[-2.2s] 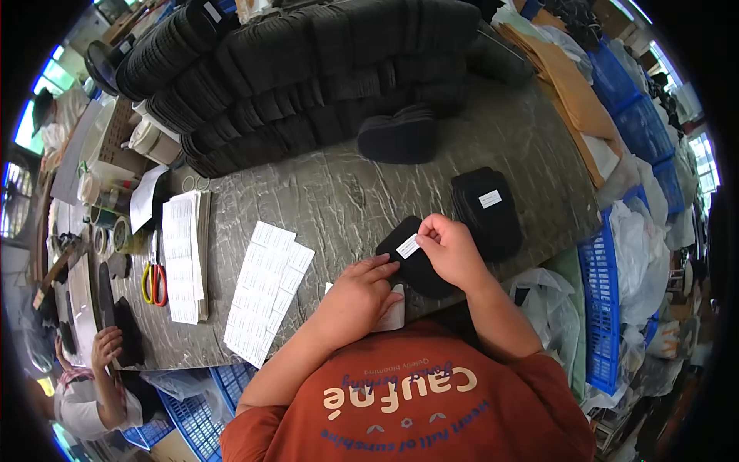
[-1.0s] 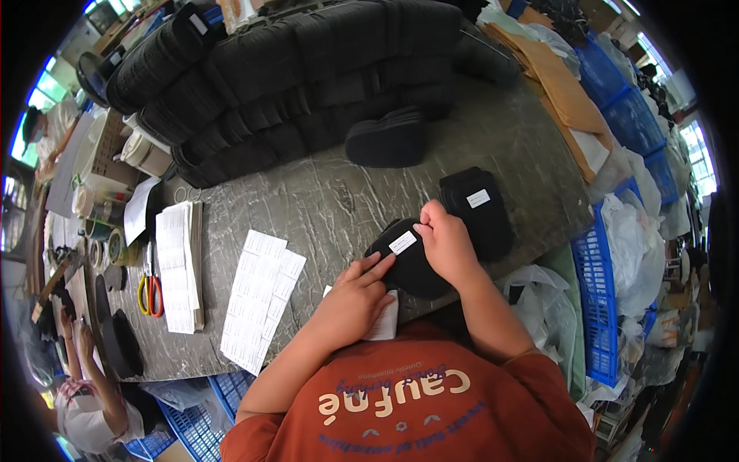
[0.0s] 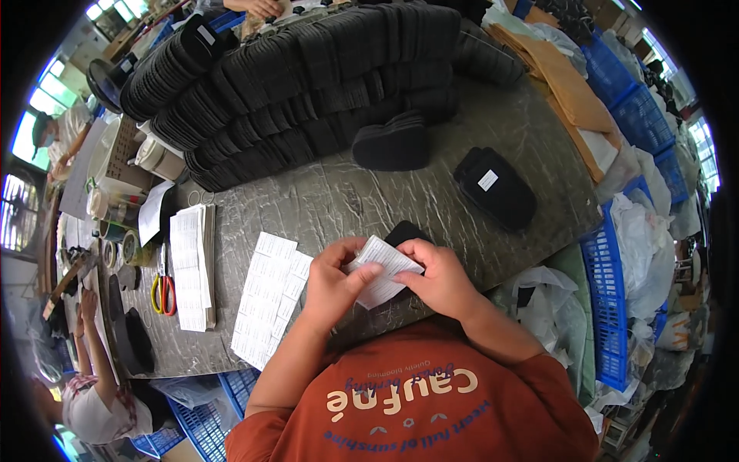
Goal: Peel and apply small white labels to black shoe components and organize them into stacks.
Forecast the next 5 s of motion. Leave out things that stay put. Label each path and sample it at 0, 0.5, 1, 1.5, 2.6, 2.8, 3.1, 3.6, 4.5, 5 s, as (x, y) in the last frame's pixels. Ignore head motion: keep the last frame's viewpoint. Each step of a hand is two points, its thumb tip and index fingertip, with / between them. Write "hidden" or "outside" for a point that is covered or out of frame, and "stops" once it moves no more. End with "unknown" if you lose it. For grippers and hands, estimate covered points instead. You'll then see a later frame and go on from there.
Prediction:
white label backing sheet: (381, 273) (370, 290) (388, 319) (388, 319) (386, 314) (387, 307) (386, 294) (385, 323) (384, 307) (386, 318)
black shoe piece: (406, 238) (406, 238) (406, 238) (406, 238) (449, 232) (477, 206) (468, 208) stops
black shoe piece: hidden hidden hidden hidden (414, 260) (414, 260) (414, 260) (414, 260) (414, 262) (431, 249)
small white label: hidden (392, 278) (407, 252) (400, 251) (444, 214) (471, 191) (458, 197) stops
small white label: hidden hidden hidden hidden hidden hidden (398, 281) (401, 254) (400, 247) (421, 234)
left hand: (370, 252)/(364, 259) (362, 271)/(359, 269) (393, 305)/(382, 300) (392, 304)/(384, 296) (392, 295)/(385, 292) (392, 284)/(385, 285) (377, 265)/(372, 272) (394, 301)/(382, 297) (401, 291)/(392, 286) (391, 302)/(385, 297)
right hand: (394, 278)/(392, 260) (393, 283)/(396, 270) (413, 245)/(413, 244) (406, 243)/(406, 241) (458, 201)/(466, 202) (496, 175)/(499, 167) (401, 278)/(407, 274) (405, 245)/(407, 243) (411, 239)/(417, 221) (437, 216)/(445, 214)

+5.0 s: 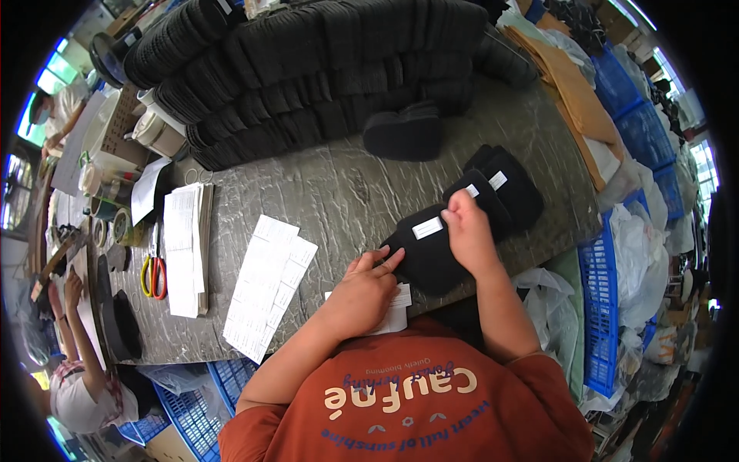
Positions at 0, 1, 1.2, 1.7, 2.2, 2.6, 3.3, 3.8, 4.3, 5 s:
black shoe piece: (436, 244) (495, 190) stops
black shoe piece: (413, 269) (413, 269) (413, 269) (413, 269) (419, 256) (429, 249) (467, 221) stops
small white label: (427, 228) (485, 178) stops
small white label: hidden (410, 242) (410, 243) (407, 243) (409, 239) (422, 233) (460, 206) stops
small white label: hidden hidden hidden hidden hidden hidden (404, 256) (406, 246) (406, 245) (410, 239)
left hand: (393, 295)/(386, 289) (390, 294)/(382, 287) (397, 298)/(388, 287) (400, 293)/(392, 285) (405, 283)/(396, 277) (394, 287)/(388, 284) (390, 262)/(381, 267) (399, 296)/(387, 288) (405, 295)/(392, 284) (407, 285)/(393, 278)
right hand: (444, 211)/(453, 209) (417, 238)/(423, 238) (415, 237)/(421, 238) (414, 237)/(421, 239) (420, 232)/(428, 221) (440, 219)/(447, 219) (407, 259)/(412, 257) (412, 237)/(414, 237) (411, 239)/(414, 238) (415, 230)/(426, 227)

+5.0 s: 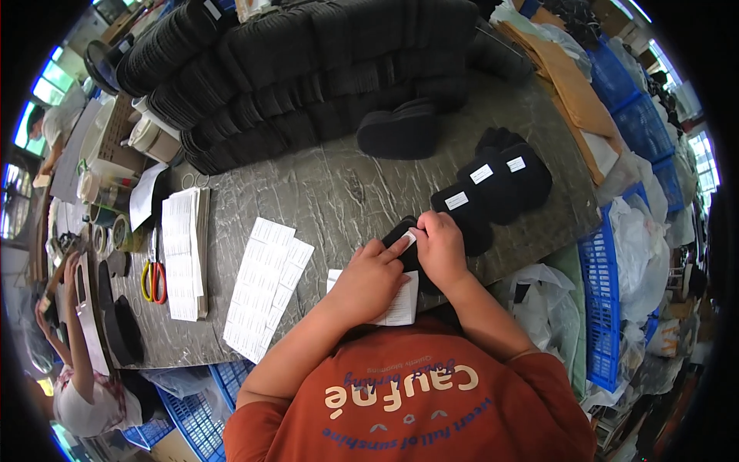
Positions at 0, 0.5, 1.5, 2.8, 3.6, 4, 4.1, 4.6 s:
white label backing sheet: (388, 301) (387, 290) (382, 269) (371, 282) (343, 313) (346, 310) (348, 310) (352, 307)
black shoe piece: (416, 252) (467, 215) stops
small white label: (408, 237) (468, 201) stops
small white label: hidden hidden hidden (395, 269) (401, 249) (402, 248) stops
left hand: (405, 283)/(391, 276) (393, 265)/(378, 270) (375, 283)/(363, 259) (370, 262)/(359, 264) (390, 299)/(384, 288) (392, 297)/(387, 287) stops
right hand: (412, 229)/(423, 225) (464, 205)/(479, 189) (393, 273)/(396, 250) (397, 274)/(403, 267) (406, 242)/(407, 241) (405, 241)/(407, 240) (405, 241)/(407, 239) (410, 238)/(419, 217)

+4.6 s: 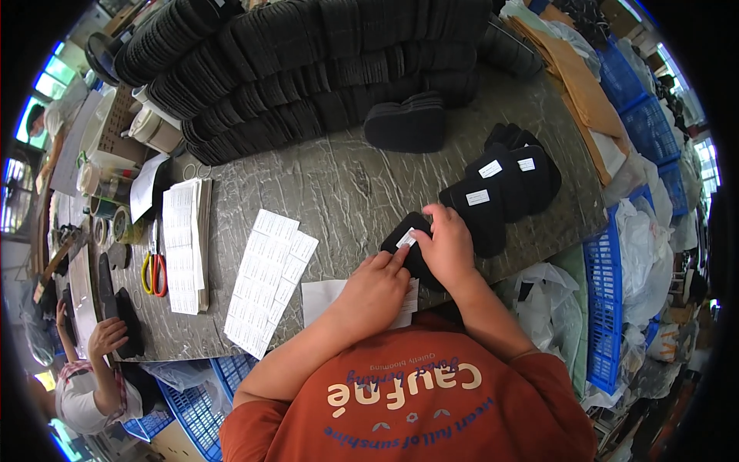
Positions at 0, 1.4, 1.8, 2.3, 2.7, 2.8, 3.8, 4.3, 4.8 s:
white label backing sheet: (356, 303) (384, 291) (387, 286) (356, 307) (355, 306) (357, 306) (378, 298) (372, 287) (362, 292)
black shoe piece: (419, 253) (475, 216) (480, 218) (480, 218) (480, 218) (480, 218) (480, 218) hidden hidden
black shoe piece: hidden (428, 248) (428, 248) (428, 248) (428, 248) (428, 248) (420, 253) (477, 216) (501, 206)
small white label: (406, 238) (473, 208) (475, 206) (475, 206) (475, 206) (475, 206) (475, 206) hidden hidden
small white label: hidden hidden (410, 265) (411, 242) (407, 242) (407, 242) (411, 240) (471, 206) (481, 199)
left hand: (401, 290)/(395, 280) (391, 267)/(386, 265) (383, 253)/(376, 257) (394, 292)/(388, 285) (394, 291)/(389, 284) (396, 290)/(391, 283) (393, 272)/(394, 266) (369, 252)/(360, 264) (362, 255)/(353, 264)
right hand: (415, 234)/(426, 213) (483, 201)/(490, 188) (411, 260)/(413, 258) (414, 234)/(416, 233) (410, 235)/(413, 232) (411, 235)/(414, 233) (417, 231)/(425, 222) (477, 197)/(483, 186) (444, 222)/(449, 218)

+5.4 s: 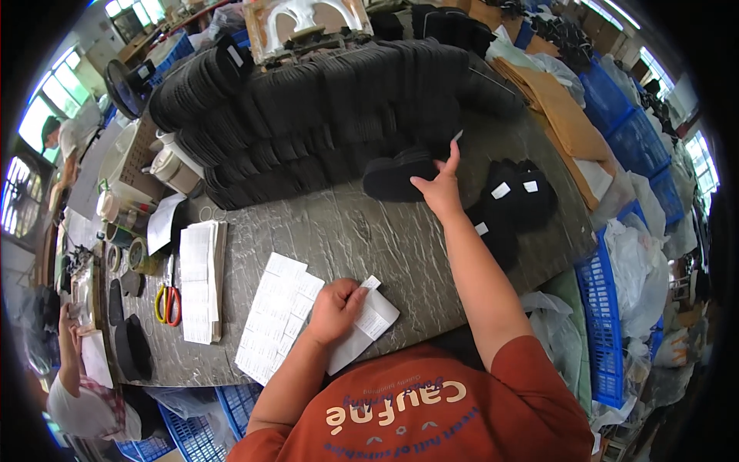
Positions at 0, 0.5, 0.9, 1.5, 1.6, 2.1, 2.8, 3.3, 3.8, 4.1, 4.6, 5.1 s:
white label backing sheet: (364, 323) (361, 333) (376, 345) (373, 345) (373, 345) (373, 343) (379, 342) (396, 331) (383, 345) stops
small stack of black shoe pieces: (400, 177) (445, 282) (428, 292) stops
black shoe piece: hidden hidden (429, 294) (429, 294) (429, 294) (429, 294) (433, 293) (487, 248) stops
small white label: (457, 136) (444, 179) (427, 228) (419, 289) (419, 289) (418, 286) (426, 279) (477, 235) stops
small white label: hidden hidden hidden hidden hidden hidden hidden (412, 300) (429, 279) (420, 286) stops
left hand: (361, 292)/(357, 298) (359, 303)/(356, 313) (397, 334)/(388, 331) (401, 334)/(393, 328) (401, 333)/(394, 328) (404, 330)/(399, 325) (407, 327)/(399, 323) (400, 313)/(392, 315) (395, 325)/(385, 322) (403, 336)/(394, 331) (405, 335)/(396, 330) (407, 330)/(401, 325)
right hand: (411, 179)/(451, 141) (427, 269)/(399, 210) (430, 251)/(430, 230) (423, 282)/(426, 284) (424, 282)/(426, 283) (425, 281)/(433, 259) (436, 267)/(447, 269) (440, 282)/(441, 276) (434, 276)/(437, 276) (424, 277)/(426, 278) (421, 278)/(425, 277) (430, 271)/(438, 259)

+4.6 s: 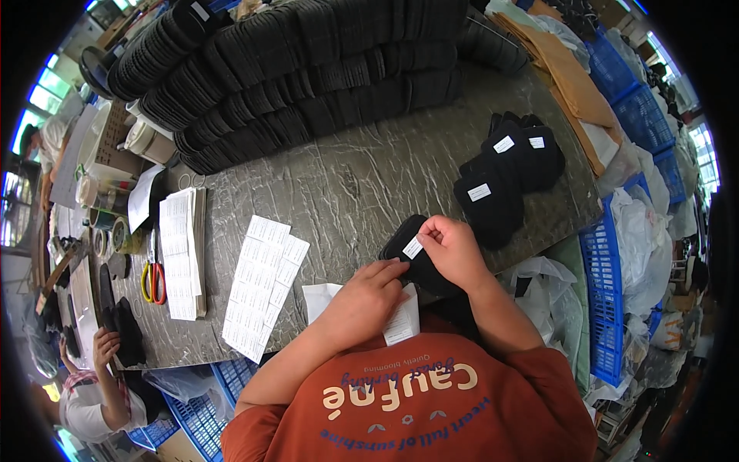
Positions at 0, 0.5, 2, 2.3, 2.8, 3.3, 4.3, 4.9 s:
white label backing sheet: (372, 311) (371, 308) (371, 274) (361, 288) (352, 315) (327, 310) (336, 278) (351, 293)
black shoe piece: (423, 256) (424, 255) (488, 210) (488, 210) (488, 210) (488, 210) (488, 210) hidden
black shoe piece: hidden hidden (426, 250) (426, 250) (426, 250) (426, 250) (423, 255) (485, 208)
small white label: (413, 247) (413, 245) (475, 196) (475, 196) (475, 196) (475, 196) (475, 196) hidden
small white label: hidden hidden hidden hidden (416, 243) (408, 246) (413, 241) (478, 191)
left hand: (400, 300)/(391, 295) (402, 295)/(395, 289) (369, 258)/(361, 244) (368, 262)/(357, 254) (374, 290)/(370, 284) (394, 301)/(388, 294) (403, 282)/(398, 275) (393, 268)/(388, 269)
right hand: (417, 238)/(421, 237) (427, 230)/(435, 217) (382, 287)/(379, 262) (385, 285)/(395, 266) (420, 239)/(424, 239) (413, 239)/(416, 240) (422, 226)/(431, 221) (480, 196)/(487, 188)

